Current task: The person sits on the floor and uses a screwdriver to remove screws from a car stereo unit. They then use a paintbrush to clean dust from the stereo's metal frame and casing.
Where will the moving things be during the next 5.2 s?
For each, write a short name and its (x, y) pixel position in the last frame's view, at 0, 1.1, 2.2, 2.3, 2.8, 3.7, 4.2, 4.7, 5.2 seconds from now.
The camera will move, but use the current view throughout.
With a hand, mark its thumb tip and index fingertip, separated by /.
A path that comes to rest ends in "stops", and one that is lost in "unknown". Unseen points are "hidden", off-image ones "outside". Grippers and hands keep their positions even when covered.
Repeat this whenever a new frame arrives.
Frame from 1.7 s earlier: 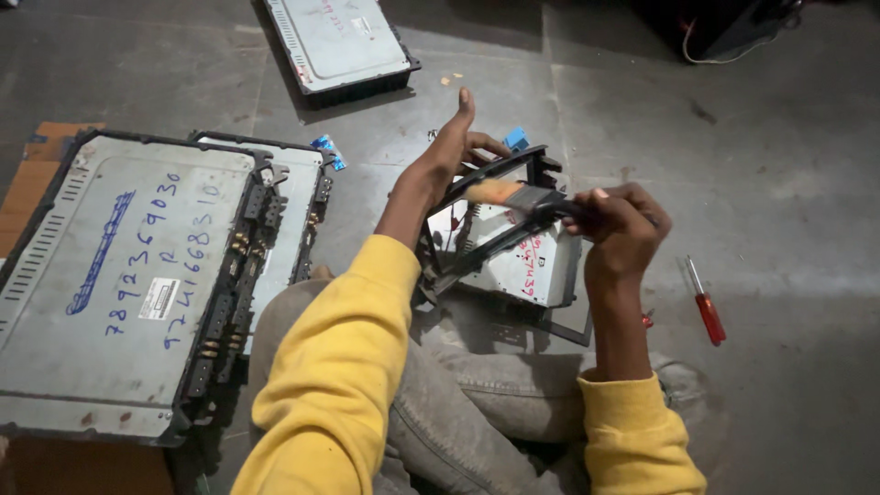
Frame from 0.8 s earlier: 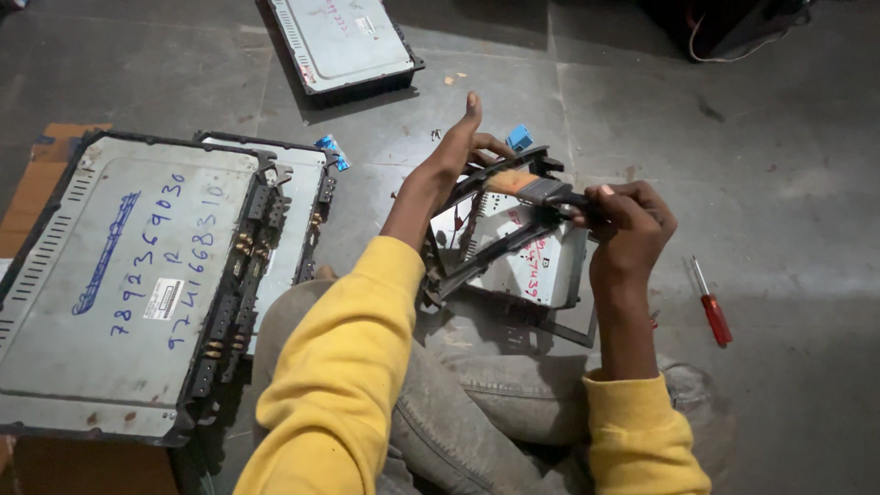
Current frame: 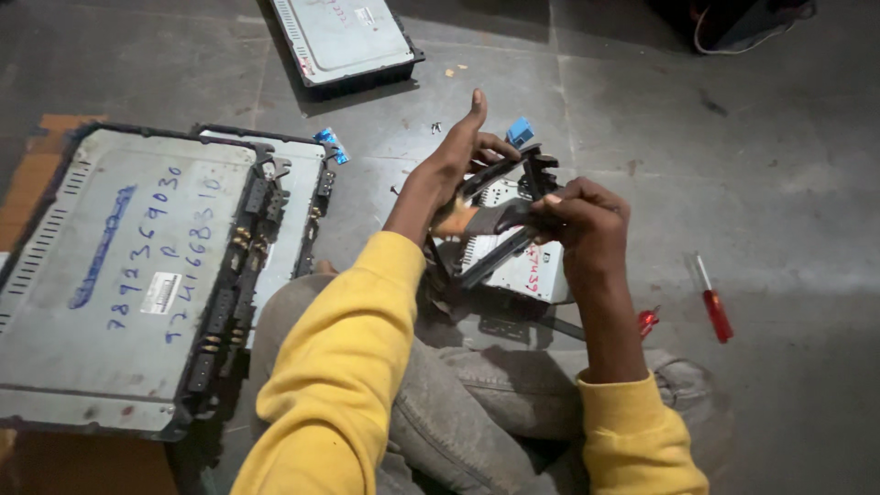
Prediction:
paintbrush with black handle: (490, 220) (673, 293) stops
black plastic stereo fascia frame: (488, 217) (583, 218) (617, 222) (607, 222) (569, 213) (563, 218) (563, 203) (556, 205) (554, 201)
car stereo unit: (509, 247) (509, 247) (522, 214) (541, 208) (558, 202) (556, 208) (556, 197) stops
left hand: (473, 93)/(520, 156) (574, 225)/(602, 211) (566, 243)/(547, 235) (560, 229)/(551, 224) (531, 213)/(543, 207) (532, 181)/(520, 200) (549, 178)/(518, 175) (536, 178)/(515, 182) (523, 183)/(497, 177)
right hand: (566, 194)/(562, 203) (688, 248)/(681, 230) (622, 227)/(623, 222) (624, 226)/(628, 220) (611, 210)/(616, 205) (611, 205)/(607, 191) (608, 209)/(605, 192) (598, 207)/(602, 186) (596, 197)/(602, 182)

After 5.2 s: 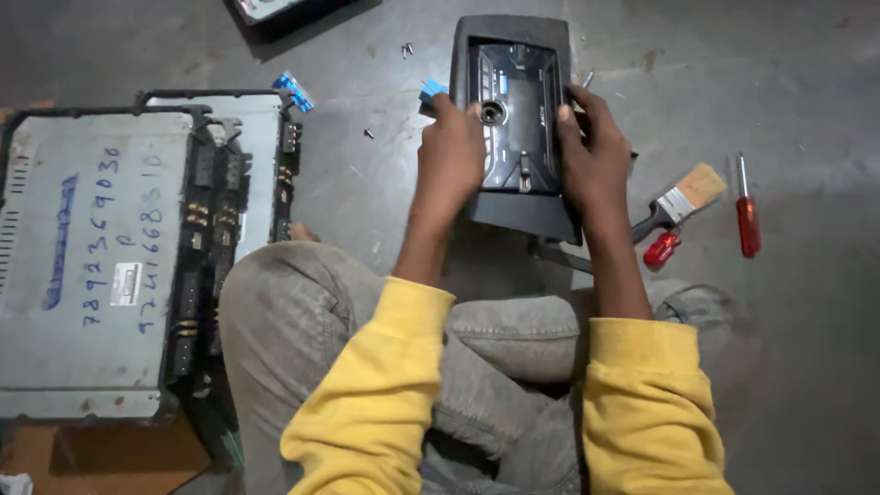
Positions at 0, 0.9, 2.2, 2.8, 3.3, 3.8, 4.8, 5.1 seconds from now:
black plastic stereo fascia frame: (516, 127) (506, 131) (508, 138) (500, 125) (495, 129) (506, 133) (496, 135) (502, 143)
car stereo unit: (516, 120) (504, 124) (506, 130) (499, 120) (496, 123) (505, 128) (494, 131) (501, 135)
left hand: (477, 110)/(449, 107) (465, 112)/(442, 130) (474, 173)/(451, 195) (465, 173)/(455, 200) (465, 175)/(456, 202) (475, 178)/(471, 195) (484, 180)/(453, 169) (484, 187)/(465, 176)
right hand: (561, 115)/(570, 93) (558, 113)/(565, 95) (558, 154)/(567, 141) (522, 230)/(562, 146) (535, 236)/(560, 152) (544, 239)/(566, 151) (546, 217)/(562, 158) (560, 200)/(569, 156)

